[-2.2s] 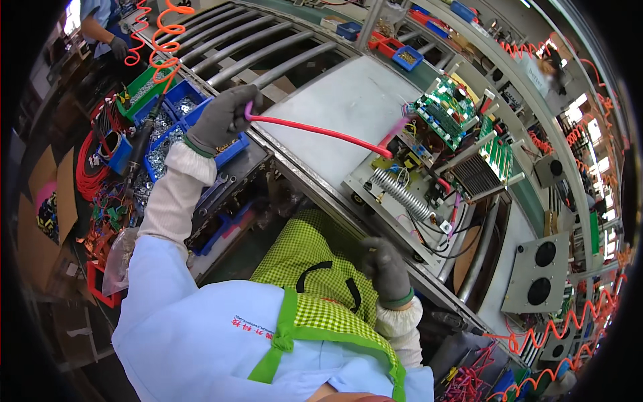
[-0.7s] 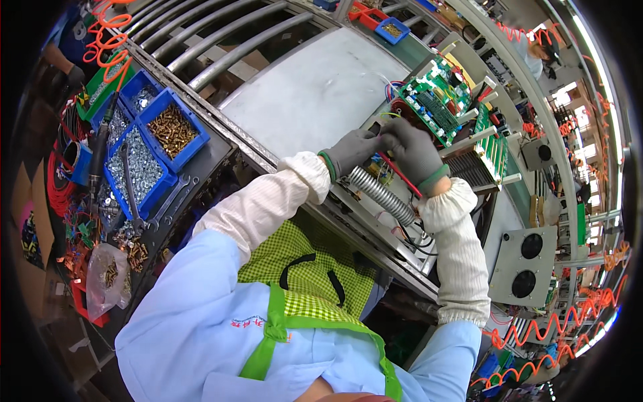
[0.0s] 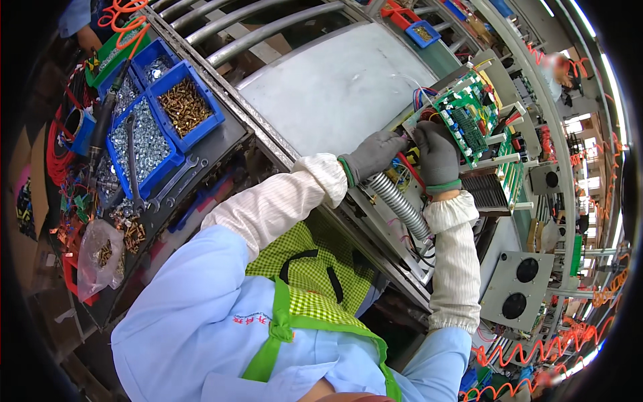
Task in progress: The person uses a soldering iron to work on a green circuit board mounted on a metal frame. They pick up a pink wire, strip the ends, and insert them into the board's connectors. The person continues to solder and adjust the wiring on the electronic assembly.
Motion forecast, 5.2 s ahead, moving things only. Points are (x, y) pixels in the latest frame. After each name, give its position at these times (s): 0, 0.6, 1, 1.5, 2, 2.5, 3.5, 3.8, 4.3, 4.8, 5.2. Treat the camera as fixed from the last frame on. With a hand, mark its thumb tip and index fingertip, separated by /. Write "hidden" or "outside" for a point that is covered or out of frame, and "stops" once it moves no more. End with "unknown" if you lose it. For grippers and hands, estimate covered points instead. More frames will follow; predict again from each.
left hand: (404, 142)/(405, 152) (407, 145)/(408, 155) (410, 151)/(409, 154) (373, 109)/(383, 114) (391, 142)/(396, 122) (401, 135)/(403, 136) (411, 139)/(415, 141) (395, 146)/(405, 135) (402, 140)/(406, 130) (407, 138)/(408, 139) (409, 137)/(411, 142)
right hand: (418, 133)/(422, 127) (422, 145)/(421, 130) (409, 147)/(416, 135) (411, 142)/(417, 138) (410, 142)/(418, 140) (412, 141)/(416, 134) stops

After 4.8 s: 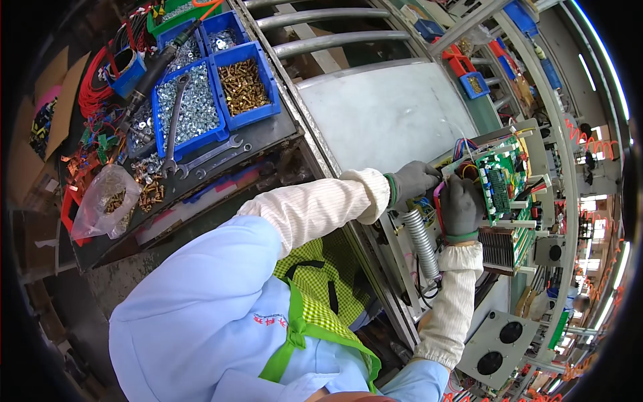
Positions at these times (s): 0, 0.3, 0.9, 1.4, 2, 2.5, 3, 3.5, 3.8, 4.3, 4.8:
left hand: (441, 182)/(441, 183) (444, 181)/(443, 186) (428, 197)/(438, 192) (422, 194)/(438, 186) (434, 202)/(446, 191) (428, 198)/(437, 188) (431, 197)/(443, 189) (441, 181)/(447, 181) (438, 179)/(446, 181) (439, 184)/(445, 187) (437, 187)/(443, 189)

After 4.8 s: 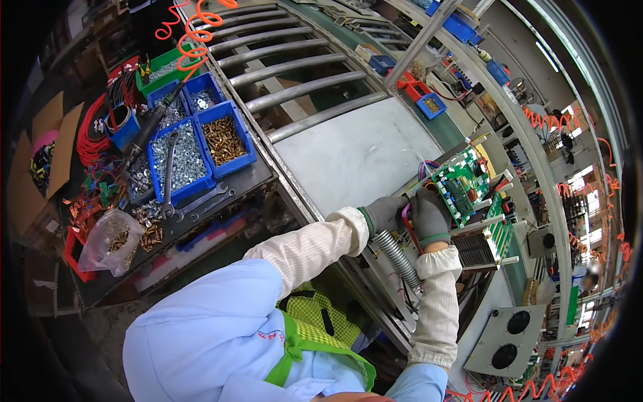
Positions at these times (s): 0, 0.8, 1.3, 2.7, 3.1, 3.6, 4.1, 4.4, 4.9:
left hand: (408, 206)/(414, 206) (408, 221)/(416, 208) (411, 203)/(418, 204) (412, 200)/(416, 201) (406, 203)/(410, 203) (414, 197)/(419, 204) (411, 211)/(412, 211) (403, 221)/(409, 210) (402, 224)/(409, 210)

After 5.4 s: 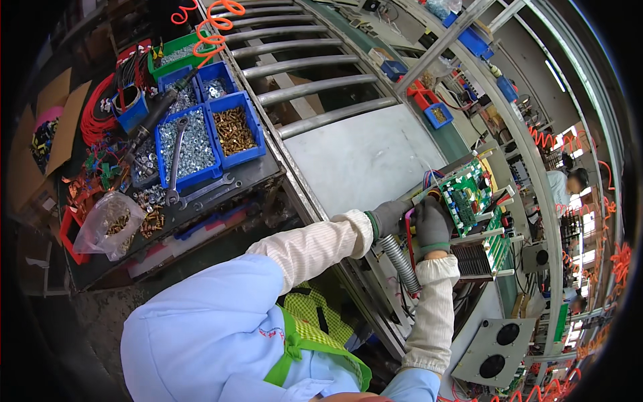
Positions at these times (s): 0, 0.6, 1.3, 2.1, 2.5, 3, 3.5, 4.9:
left hand: (414, 202)/(416, 208) (416, 220)/(421, 214) (415, 216)/(417, 212) (416, 216)/(419, 211) (412, 224)/(416, 214) (416, 208)/(417, 210) (403, 228)/(412, 215) (412, 211)/(413, 211)

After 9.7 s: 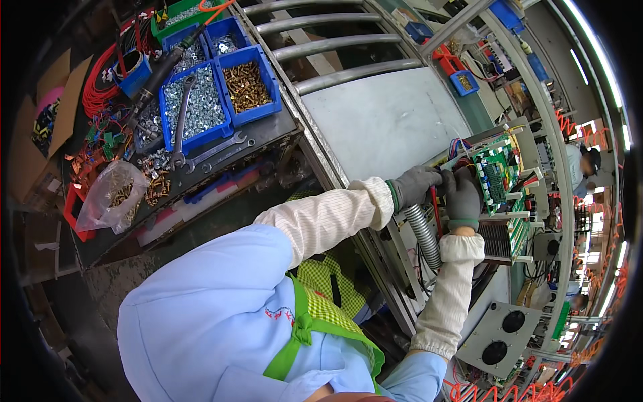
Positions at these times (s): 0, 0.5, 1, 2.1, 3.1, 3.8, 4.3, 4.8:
red cable with pink sleeved ends: (436, 214) (437, 213) (436, 222) (420, 234) (444, 239) (457, 242) (462, 253) (455, 260)
left hand: (439, 182)/(444, 185) (438, 183)/(442, 184) (434, 186)/(439, 182) (488, 262)/(484, 251) (447, 251)/(442, 232) (458, 247)/(459, 240) (461, 254)/(461, 245) (474, 265)/(470, 252)
right hand: (449, 172)/(456, 180) (448, 171)/(456, 173) (460, 189)/(459, 190) (459, 247)/(460, 241) (459, 251)/(462, 242) (472, 255)/(469, 249) (469, 252)/(466, 249) (459, 251)/(458, 249)

